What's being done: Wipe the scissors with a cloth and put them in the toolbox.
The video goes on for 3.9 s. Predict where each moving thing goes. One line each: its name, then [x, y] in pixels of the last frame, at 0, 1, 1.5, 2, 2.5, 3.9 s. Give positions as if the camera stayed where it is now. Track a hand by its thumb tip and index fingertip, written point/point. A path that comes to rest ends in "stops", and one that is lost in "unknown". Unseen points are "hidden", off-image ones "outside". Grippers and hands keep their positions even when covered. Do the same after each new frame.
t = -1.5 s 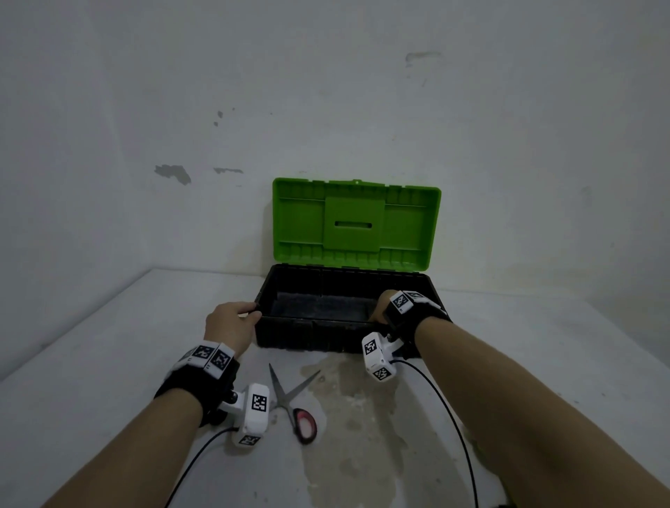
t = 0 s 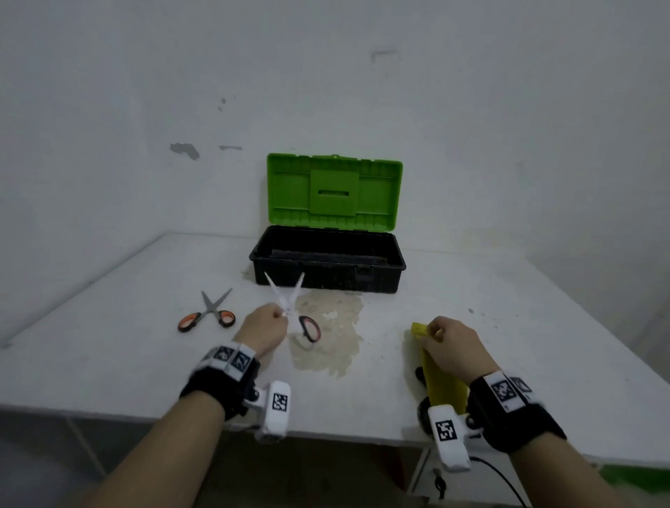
red-and-black-handled scissors: [290, 311] [366, 346] [373, 350] [372, 344] [370, 337] [368, 337]
yellow cloth with black trim: [441, 379] [399, 385] [400, 369] [404, 384] [404, 386] [411, 371]
left hand: [282, 317]/[284, 326] [368, 341]/[369, 358] [373, 344]/[374, 360] [370, 339]/[373, 354] [371, 338]/[375, 353] [369, 334]/[372, 347]
right hand: [423, 335]/[429, 337] [375, 333]/[373, 323] [400, 322]/[394, 319] [391, 331]/[383, 331] [385, 329]/[380, 329] [397, 313]/[395, 311]

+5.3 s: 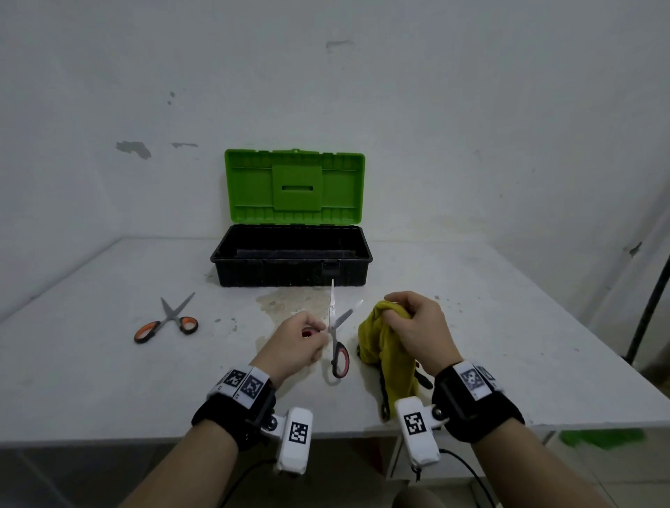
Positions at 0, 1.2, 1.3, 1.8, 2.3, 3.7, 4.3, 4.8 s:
red-and-black-handled scissors: [333, 330] [323, 315] [324, 315] [323, 323] [337, 329] [340, 324] [337, 324] [325, 323]
yellow cloth with black trim: [386, 353] [375, 371] [374, 364] [359, 373] [365, 364] [367, 361] [371, 349] [361, 378]
left hand: [324, 334]/[324, 332] [320, 306]/[328, 304] [320, 306]/[327, 307] [329, 318]/[336, 324] [333, 322]/[342, 329] [337, 316]/[346, 325] [332, 316]/[341, 327] [328, 316]/[343, 321]
right hand: [387, 312]/[383, 301] [348, 320]/[345, 311] [354, 309]/[359, 306] [341, 327]/[345, 315] [359, 315]/[354, 315] [361, 303]/[357, 309] [374, 290]/[372, 295] [344, 311]/[342, 319]

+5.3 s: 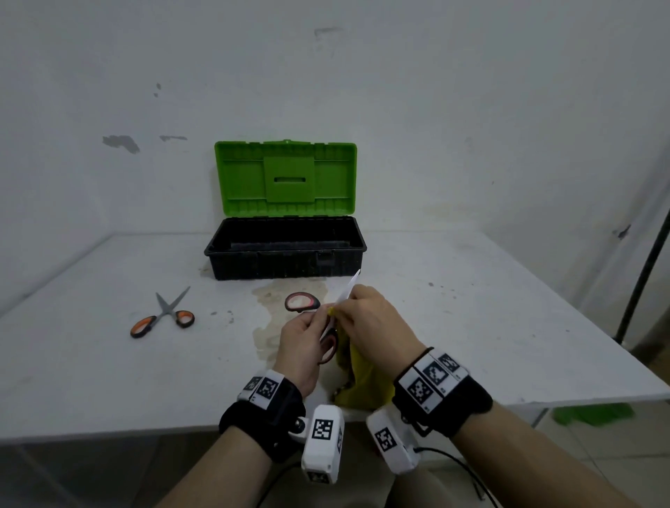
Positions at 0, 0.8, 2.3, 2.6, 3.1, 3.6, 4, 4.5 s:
red-and-black-handled scissors: [325, 311] [329, 321] [333, 325] [326, 318] [318, 334] [315, 325] [331, 312] [336, 317]
yellow cloth with black trim: [362, 372] [369, 367] [376, 361] [380, 350] [377, 353] [377, 353] [377, 360] [379, 333]
left hand: [323, 308]/[339, 309] [339, 333]/[346, 328] [330, 332]/[340, 313] [324, 321]/[313, 308] [317, 346]/[316, 331] [316, 329]/[315, 332] [331, 314]/[332, 321] [336, 321]/[336, 326]
right hand: [334, 310]/[332, 315] [346, 313]/[343, 316] [355, 308]/[351, 309] [369, 295]/[364, 293] [371, 303]/[366, 300] [367, 304]/[363, 300] [352, 312]/[349, 305] [367, 283]/[365, 282]

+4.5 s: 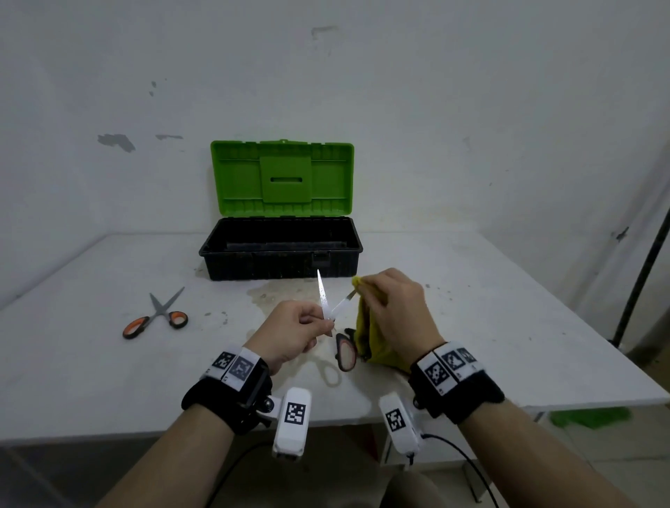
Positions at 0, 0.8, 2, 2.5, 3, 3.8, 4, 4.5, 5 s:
red-and-black-handled scissors: [330, 318] [329, 325] [332, 325] [331, 327] [331, 328] [326, 311] [327, 324] [316, 311] [318, 305]
yellow cloth with black trim: [373, 335] [372, 345] [363, 360] [360, 365] [368, 363] [365, 361] [361, 364] [361, 359] [350, 351]
left hand: [329, 323]/[329, 328] [329, 326]/[330, 329] [332, 328]/[331, 333] [329, 329]/[331, 336] [328, 334]/[330, 315] [325, 315]/[316, 308] [340, 320]/[311, 288] [308, 295]/[312, 296] [324, 303]/[328, 309]
right hand: [361, 284]/[359, 283] [367, 286]/[368, 296] [345, 305]/[345, 314] [341, 313]/[340, 321] [345, 313]/[346, 315] [349, 307]/[351, 310] [344, 313]/[342, 304] [344, 310]/[346, 307] [337, 304]/[338, 303]

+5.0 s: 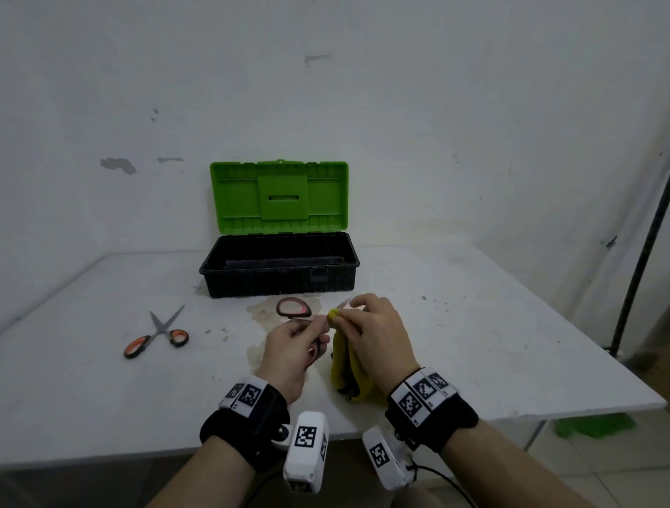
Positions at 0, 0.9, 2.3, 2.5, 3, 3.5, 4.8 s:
yellow cloth with black trim: [350, 364] [364, 350] [346, 366] [358, 353] [345, 402] [344, 379] [354, 372]
left hand: [322, 317]/[327, 323] [322, 321]/[330, 331] [316, 317]/[326, 326] [318, 324]/[326, 336] [300, 321]/[319, 326] [317, 325]/[327, 323] [327, 344]/[326, 330]
right hand: [336, 318]/[336, 317] [359, 299]/[354, 303] [332, 315]/[328, 326] [354, 297]/[352, 302] [319, 345]/[314, 351] [330, 327]/[325, 330] [334, 326]/[331, 329]

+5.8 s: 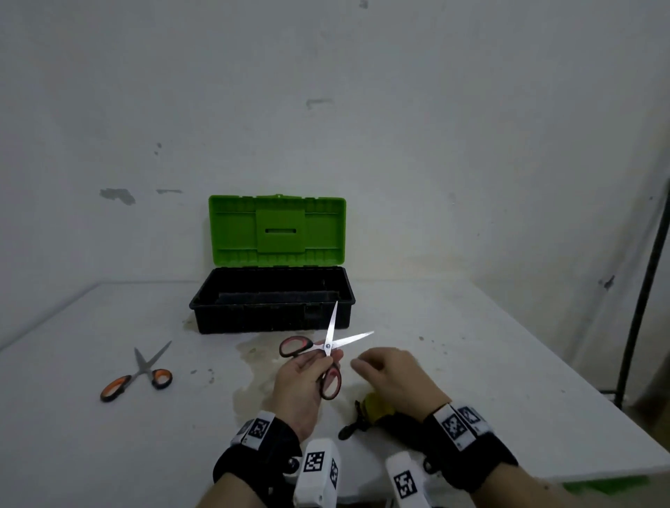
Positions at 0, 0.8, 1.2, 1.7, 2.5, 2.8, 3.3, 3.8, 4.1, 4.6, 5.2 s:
red-and-black-handled scissors: [328, 347] [311, 313] [285, 259] [285, 252] hidden hidden hidden hidden hidden hidden hidden
orange-and-black-handled scissors: [143, 369] [143, 369] [143, 369] [143, 369] [143, 369] [143, 369] [143, 369] [141, 378] [170, 375] [282, 390] [311, 403]
yellow cloth with black trim: [377, 414] [377, 414] [377, 414] [377, 414] [377, 414] [377, 414] [377, 414] [373, 414] [369, 415] [358, 420] [336, 429]
left hand: [330, 357]/[333, 354] [304, 336]/[308, 341] [277, 287]/[279, 287] [219, 271]/[220, 269] [198, 301]/[201, 295] [192, 306]/[191, 300] [148, 355]/[145, 347] [129, 384]/[123, 386] [162, 382]/[162, 391] [274, 415]/[281, 408] [312, 396]/[313, 414]
right hand: [353, 360]/[356, 367] [321, 323]/[324, 338] [280, 278]/[292, 291] [279, 261]/[297, 273] [259, 307]/[272, 306] [266, 291]/[276, 298] [334, 329]/[331, 333] [379, 367]/[395, 367] [382, 384]/[384, 388] [369, 353]/[372, 360] [333, 387]/[329, 376]

